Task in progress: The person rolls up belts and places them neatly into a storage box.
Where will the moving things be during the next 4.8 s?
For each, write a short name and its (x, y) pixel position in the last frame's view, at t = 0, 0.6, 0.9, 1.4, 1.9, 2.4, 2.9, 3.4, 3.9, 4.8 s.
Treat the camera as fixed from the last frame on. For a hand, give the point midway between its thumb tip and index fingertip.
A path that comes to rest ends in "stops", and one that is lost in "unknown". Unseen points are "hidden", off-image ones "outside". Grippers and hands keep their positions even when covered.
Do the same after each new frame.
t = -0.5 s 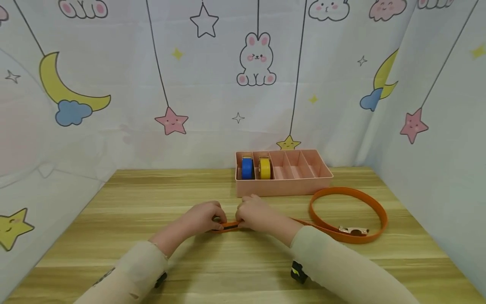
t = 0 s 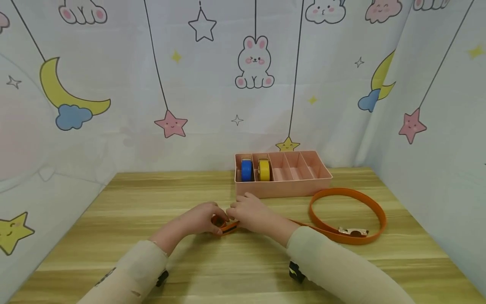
orange belt with gold buckle: (229, 226) (228, 225) (226, 221) (227, 220) (243, 223) (235, 220) (232, 219) (232, 218) (234, 220) (240, 219)
left hand: (222, 226) (226, 219) (222, 214) (218, 214) (222, 209) (226, 209) (227, 209) (226, 208) (229, 206) (235, 210)
right hand: (230, 221) (229, 223) (231, 221) (227, 221) (229, 221) (236, 218) (238, 218) (232, 218) (233, 223) (241, 221)

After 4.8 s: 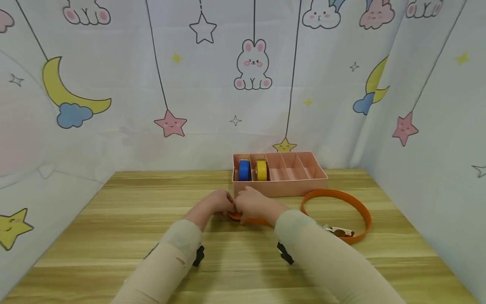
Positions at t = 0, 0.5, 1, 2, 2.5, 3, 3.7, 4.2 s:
orange belt with gold buckle: (237, 217) (239, 217) (242, 221) (242, 221) (246, 221) (243, 220) (243, 223) (247, 224)
left hand: (233, 208) (233, 203) (236, 206) (240, 204) (241, 207) stops
right hand: (238, 219) (241, 218) (246, 220) (243, 221) (251, 220) (248, 221) (244, 224) (249, 222)

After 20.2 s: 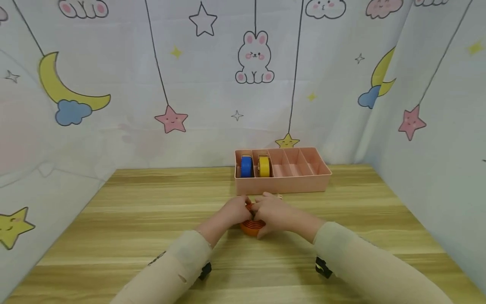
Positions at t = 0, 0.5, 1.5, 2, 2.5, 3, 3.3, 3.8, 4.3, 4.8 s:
orange belt with gold buckle: (252, 225) (255, 226) (256, 224) (255, 224) (257, 225) (265, 224) (271, 222) (274, 216) (273, 192) (271, 177)
left hand: (247, 210) (251, 211) (248, 206) (248, 206) (253, 209) (255, 219) (261, 222) (264, 216) (265, 193) (263, 181)
right hand: (255, 230) (259, 226) (257, 227) (259, 227) (261, 230) (271, 230) (275, 226) (274, 216) (291, 171) (302, 180)

